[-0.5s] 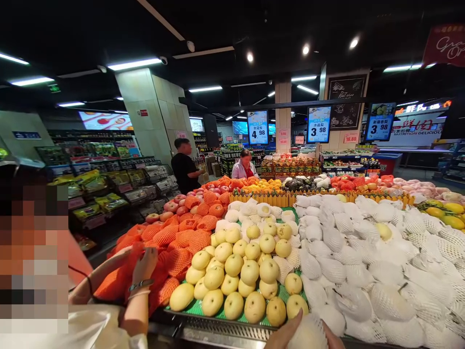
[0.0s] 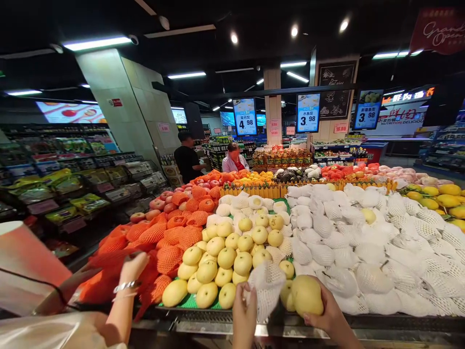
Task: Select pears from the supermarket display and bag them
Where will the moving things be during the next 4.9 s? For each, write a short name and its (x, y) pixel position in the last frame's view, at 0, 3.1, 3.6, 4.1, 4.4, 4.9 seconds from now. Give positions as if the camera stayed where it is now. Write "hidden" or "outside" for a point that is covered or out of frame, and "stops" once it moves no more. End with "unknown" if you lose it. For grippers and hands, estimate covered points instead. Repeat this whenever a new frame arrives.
yellow pear: (307, 296) hidden hidden (281, 253) (279, 264) (275, 271)

